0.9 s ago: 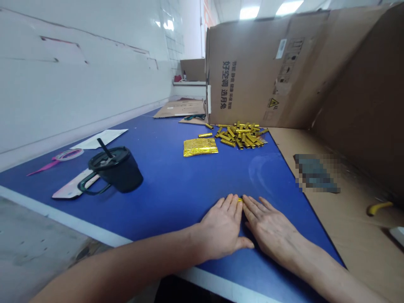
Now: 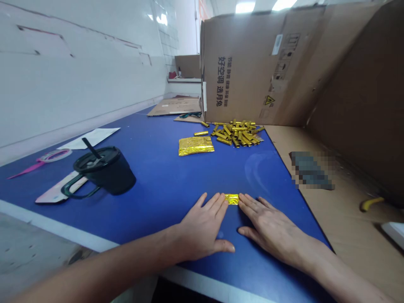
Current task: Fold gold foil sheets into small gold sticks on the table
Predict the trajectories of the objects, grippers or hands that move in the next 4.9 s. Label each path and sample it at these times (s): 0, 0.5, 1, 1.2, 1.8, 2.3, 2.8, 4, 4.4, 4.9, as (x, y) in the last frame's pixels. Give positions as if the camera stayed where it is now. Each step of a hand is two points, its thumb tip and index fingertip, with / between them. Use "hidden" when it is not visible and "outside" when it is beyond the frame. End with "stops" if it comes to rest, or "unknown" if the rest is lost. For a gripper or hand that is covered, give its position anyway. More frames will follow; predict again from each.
left hand: (235, 250)/(230, 204) (241, 225)/(233, 201) (240, 225)/(236, 198) (240, 227)/(235, 199) (240, 230)/(233, 199) (241, 229)/(232, 203) (242, 229)/(232, 203) (242, 230)/(234, 200) (243, 230)/(236, 199) (245, 228)/(235, 200)
right hand: (243, 230)/(238, 202) (242, 223)/(235, 199) (242, 223)/(235, 197) (245, 222)/(236, 199) (247, 222)/(238, 197) unknown

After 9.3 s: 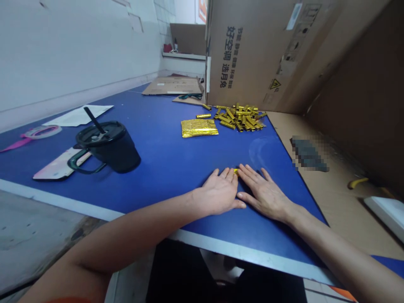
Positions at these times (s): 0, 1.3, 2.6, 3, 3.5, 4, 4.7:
small gold foil sheet: (236, 172) (237, 171) (237, 163) (240, 164) (240, 164) (239, 169) (239, 168)
left hand: (246, 204)/(238, 175) (242, 201)/(235, 173) (246, 193)/(240, 167) (244, 193)/(239, 166) unknown
right hand: (240, 194)/(237, 171) (242, 193)/(242, 171) (238, 180)/(238, 163) (243, 184)/(245, 166) (242, 184)/(244, 166) (247, 175)/(242, 172) (244, 169)/(244, 174)

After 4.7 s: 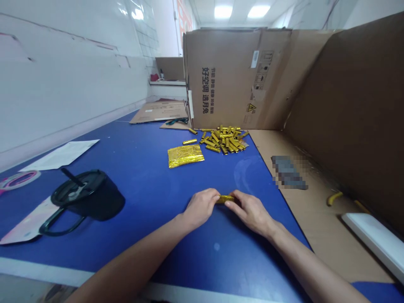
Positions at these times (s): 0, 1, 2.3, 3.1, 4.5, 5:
small gold foil sheet: (225, 199) (224, 210) (223, 201) (226, 202) stops
left hand: (217, 196)/(220, 202) (219, 197)/(220, 206) (221, 190)/(219, 197) (220, 194)/(221, 197) (220, 206)/(221, 208) (220, 203)/(219, 205)
right hand: (229, 201)/(231, 206) (229, 206)/(233, 221) (229, 206)/(231, 218) (235, 202)/(237, 216) (237, 198)/(237, 201) (234, 208)/(232, 210)

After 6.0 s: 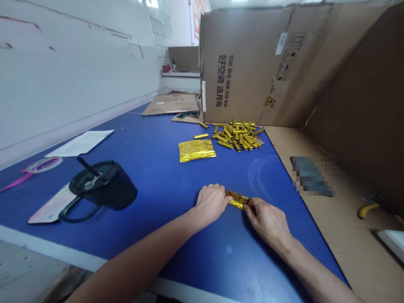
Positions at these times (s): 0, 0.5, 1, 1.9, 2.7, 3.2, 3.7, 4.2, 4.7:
small gold foil sheet: (237, 199) (236, 200) (239, 199) (240, 200) (241, 199) (240, 202) (238, 203) (243, 210) (245, 215)
left hand: (230, 198)/(223, 197) (230, 197)/(223, 198) (229, 196)/(223, 196) (239, 224)/(240, 206) (236, 218)/(237, 202) (231, 212)/(235, 197) (235, 203)/(227, 195) (237, 205)/(238, 204) (240, 206)/(243, 204)
right hand: (249, 205)/(251, 211) (248, 206)/(246, 210) (243, 220)/(242, 212) (242, 220)/(244, 217) (239, 228)/(239, 223) (231, 248)/(228, 221) (221, 269)/(220, 228) (251, 219)/(244, 219) (251, 203)/(253, 214)

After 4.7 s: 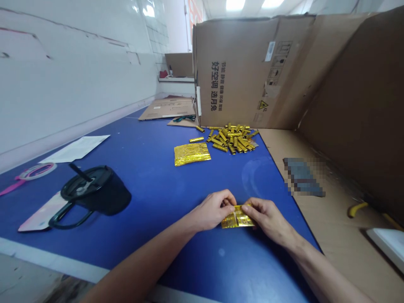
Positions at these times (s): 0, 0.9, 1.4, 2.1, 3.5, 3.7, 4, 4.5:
small gold foil sheet: (238, 217) (239, 211) (235, 211) (234, 211) (235, 208) (235, 208) (235, 207) (231, 205)
left hand: (233, 208)/(236, 207) (231, 202)/(233, 204) (224, 203)/(227, 203) (225, 208)/(228, 211) (229, 210)/(229, 210) (228, 212)/(227, 213) (227, 210)/(226, 213) (232, 226)/(230, 215)
right hand: (244, 205)/(246, 216) (245, 202)/(246, 212) (245, 204)/(243, 208) (244, 216)/(244, 216) (246, 206)/(243, 212) (245, 206)/(242, 211) (244, 212)/(242, 213) (233, 239)/(230, 206)

